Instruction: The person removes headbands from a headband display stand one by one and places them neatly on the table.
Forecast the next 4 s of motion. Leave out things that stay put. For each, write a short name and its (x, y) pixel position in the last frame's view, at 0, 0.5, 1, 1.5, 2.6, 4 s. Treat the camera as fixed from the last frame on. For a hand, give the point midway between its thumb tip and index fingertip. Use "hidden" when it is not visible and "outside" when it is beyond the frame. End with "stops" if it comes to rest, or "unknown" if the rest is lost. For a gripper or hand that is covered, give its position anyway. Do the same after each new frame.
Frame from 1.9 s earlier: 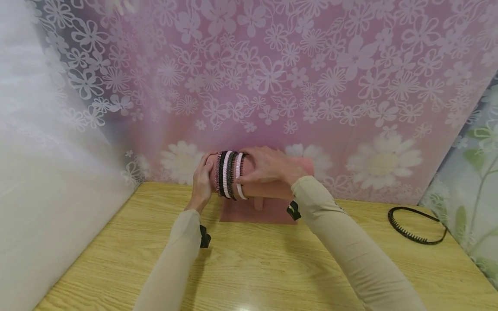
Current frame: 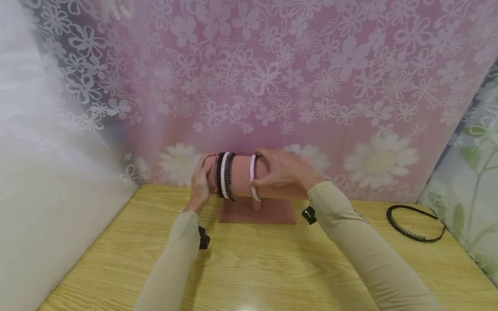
light pink toothed headband: (253, 177) (260, 177) (265, 177) (270, 177) (280, 177) (292, 178)
right hand: (258, 168) (265, 168) (270, 168) (274, 170) (284, 170) (296, 172)

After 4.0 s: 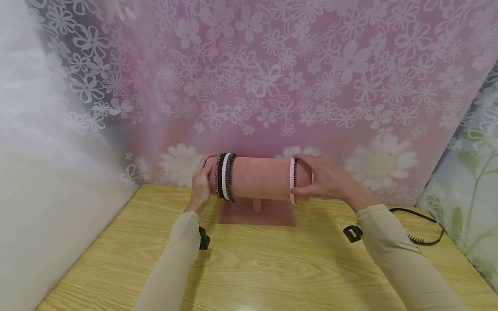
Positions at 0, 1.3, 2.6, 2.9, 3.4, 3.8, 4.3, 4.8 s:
light pink toothed headband: (293, 180) (304, 179) (306, 177) (307, 177) (309, 177) (317, 179) (329, 186) (342, 198)
right hand: (296, 173) (306, 175) (312, 181) (314, 185) (318, 189) (325, 192) (336, 199) (346, 212)

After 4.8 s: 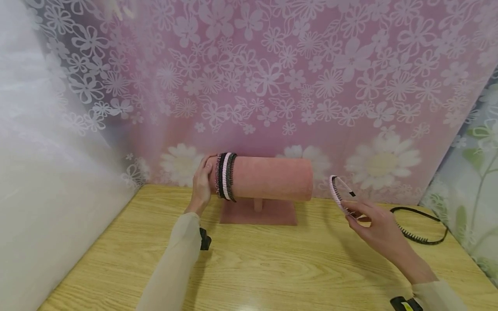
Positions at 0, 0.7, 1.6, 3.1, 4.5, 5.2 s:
light pink toothed headband: (344, 198) (357, 212) (366, 221) stops
right hand: (348, 212) (359, 225) (361, 235) (357, 197) (312, 175) (289, 170)

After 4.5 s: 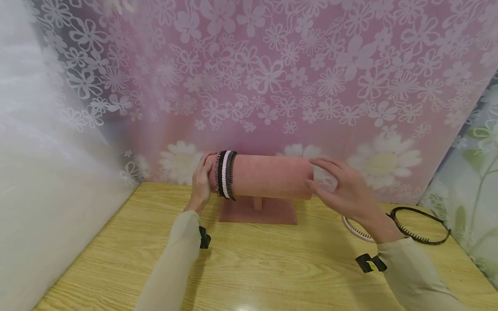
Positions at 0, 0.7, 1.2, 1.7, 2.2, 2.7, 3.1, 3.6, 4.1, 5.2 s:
right hand: (313, 174) (290, 169) (274, 164) (264, 162) (256, 163) (248, 161) (242, 157) (238, 158) (235, 161) (238, 165)

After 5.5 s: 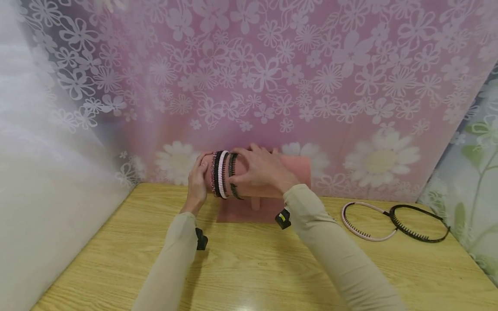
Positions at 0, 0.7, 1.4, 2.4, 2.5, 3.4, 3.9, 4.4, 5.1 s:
dark gray toothed headband: (233, 175) (239, 176) (246, 176) (254, 176) (255, 176) (263, 176) (267, 177) (273, 177) (281, 177)
right hand: (236, 165) (242, 166) (249, 167) (257, 167) unknown

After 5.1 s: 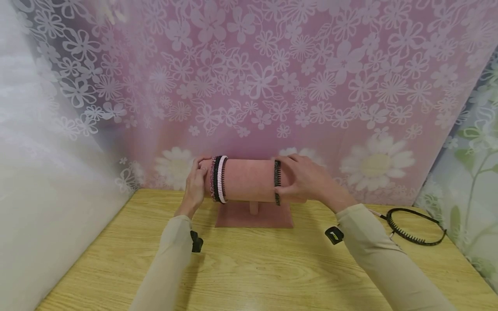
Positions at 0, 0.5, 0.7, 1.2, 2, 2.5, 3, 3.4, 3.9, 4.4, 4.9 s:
dark gray toothed headband: (278, 181) (281, 182) (281, 182) (285, 182) (287, 182) (291, 182) (295, 181) (298, 181) (301, 181) stops
right hand: (280, 174) (283, 174) (284, 174) (287, 175) (290, 175) (293, 175) (298, 175) (300, 175) (302, 176) (304, 175) (307, 183)

